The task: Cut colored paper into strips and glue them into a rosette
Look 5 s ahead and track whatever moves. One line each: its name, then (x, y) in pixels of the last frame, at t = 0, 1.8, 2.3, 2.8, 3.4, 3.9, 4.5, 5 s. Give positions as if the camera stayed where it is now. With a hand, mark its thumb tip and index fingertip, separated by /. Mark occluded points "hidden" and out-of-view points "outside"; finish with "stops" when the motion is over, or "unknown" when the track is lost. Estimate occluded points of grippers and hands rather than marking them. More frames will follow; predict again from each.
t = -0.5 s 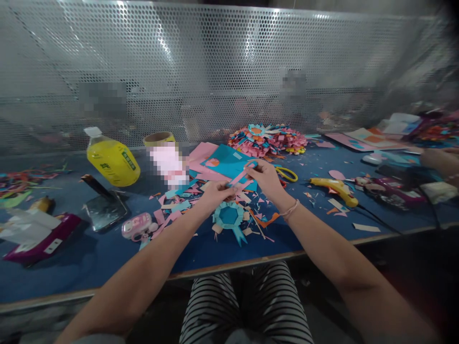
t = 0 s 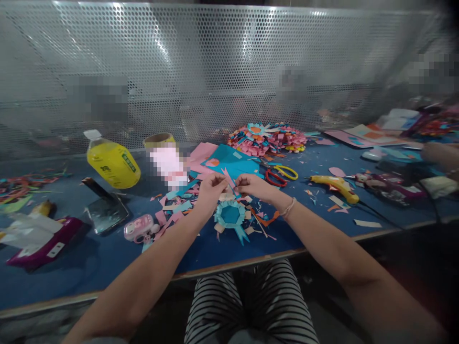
pink and blue paper strip: (230, 181) (218, 176) (214, 175) (222, 174) (215, 168) (215, 169) (217, 170) (209, 168)
red and yellow scissors: (275, 172) (270, 172) (282, 162) (280, 164) (253, 173) (243, 185) (242, 182) (244, 175)
left hand: (232, 178)/(227, 181) (221, 179)/(217, 176) (218, 176)/(214, 173) (225, 173)/(218, 176) (218, 165)/(216, 168) (219, 166)/(214, 167) (221, 169)/(216, 170) (214, 165)/(209, 168)
right hand: (233, 191)/(237, 187) (273, 177)/(277, 177) (270, 161)/(275, 173) (264, 167)/(269, 164) (243, 178)/(249, 180) (234, 188)/(242, 188) (234, 186)/(243, 188) (240, 179)/(246, 186)

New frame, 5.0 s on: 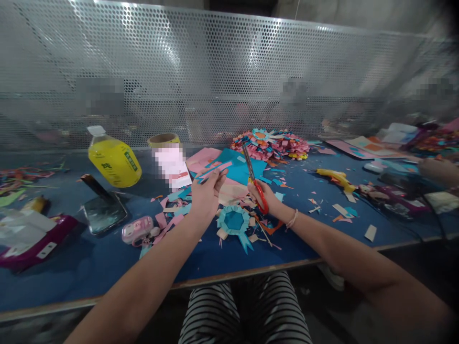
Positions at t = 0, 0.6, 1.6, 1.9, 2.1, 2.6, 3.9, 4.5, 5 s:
right hand: (245, 184)/(250, 190) (238, 196)/(251, 191) stops

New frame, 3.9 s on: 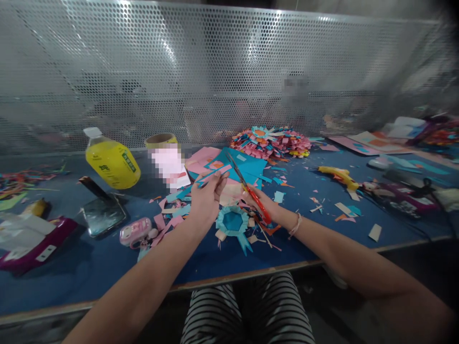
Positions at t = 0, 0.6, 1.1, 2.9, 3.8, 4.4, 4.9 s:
pink and blue paper strip: (215, 174) (216, 175) (216, 175) (226, 183) (233, 197) stops
red and yellow scissors: hidden (248, 190) (256, 183) (271, 196) stops
yellow hot glue gun: (339, 174) (339, 174) (339, 174) (335, 164) (253, 177) stops
left hand: (221, 171)/(215, 175) (222, 173)/(215, 176) (220, 173)/(216, 173) (230, 183)/(229, 190) (232, 198)/(230, 205) stops

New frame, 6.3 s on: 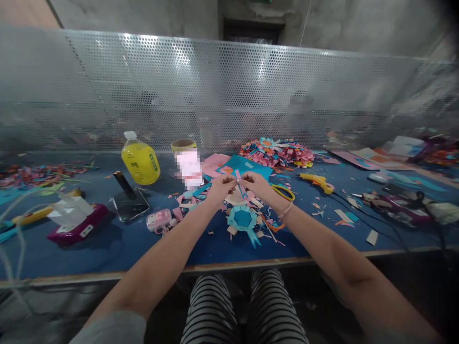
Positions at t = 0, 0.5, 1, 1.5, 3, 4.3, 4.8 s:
pink and blue paper strip: (240, 183) (258, 178) (263, 175) (257, 180) (253, 191) hidden hidden
blue paper rosette: (242, 219) (243, 222) (236, 191) (229, 179) (235, 185) (232, 185) (231, 185)
left hand: (243, 181)/(236, 183) (245, 220)/(247, 211) (239, 186)/(235, 176) (231, 174)/(227, 168) (236, 179)/(235, 171) (238, 179)/(237, 177) (237, 180)/(234, 178)
right hand: (236, 182)/(241, 184) (256, 175)/(260, 178) (260, 171)/(265, 173) (253, 181)/(256, 180) (248, 188)/(251, 188) (249, 190)/(236, 186) (246, 192)/(235, 186)

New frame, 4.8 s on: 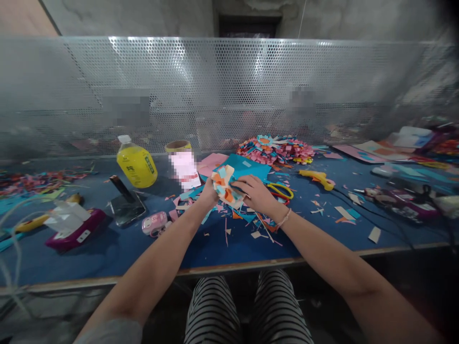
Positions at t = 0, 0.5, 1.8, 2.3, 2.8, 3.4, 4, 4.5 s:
blue paper rosette: (226, 185) (227, 187) (227, 186) (227, 185) (227, 186) (237, 173) stops
right hand: (242, 192)/(230, 186) (240, 193)/(228, 189) (241, 196)/(229, 189) (238, 194)/(228, 190) (240, 195)/(230, 189) (239, 185)/(240, 180) stops

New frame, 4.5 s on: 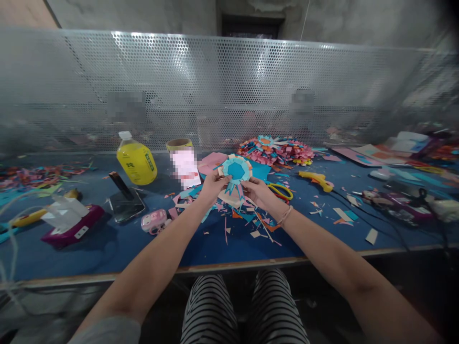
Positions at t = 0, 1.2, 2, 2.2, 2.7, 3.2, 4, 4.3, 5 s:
blue paper rosette: (235, 171) (238, 174) (240, 174) (240, 175) (239, 174) (235, 185) stops
left hand: (235, 176)/(231, 174) (239, 184)/(235, 178) (241, 184)/(237, 179) (242, 184)/(238, 179) (239, 183)/(236, 177) (234, 189)/(228, 184) (217, 172)/(218, 169) (214, 174)/(218, 170) (226, 186)/(232, 186)
right hand: (240, 181)/(242, 179) (240, 183)/(242, 179) (245, 180)/(245, 180) (246, 180)/(246, 181) (254, 172)/(256, 174) (266, 164)/(268, 165) (268, 186)/(263, 185) (268, 189)/(263, 189) (265, 189)/(260, 192)

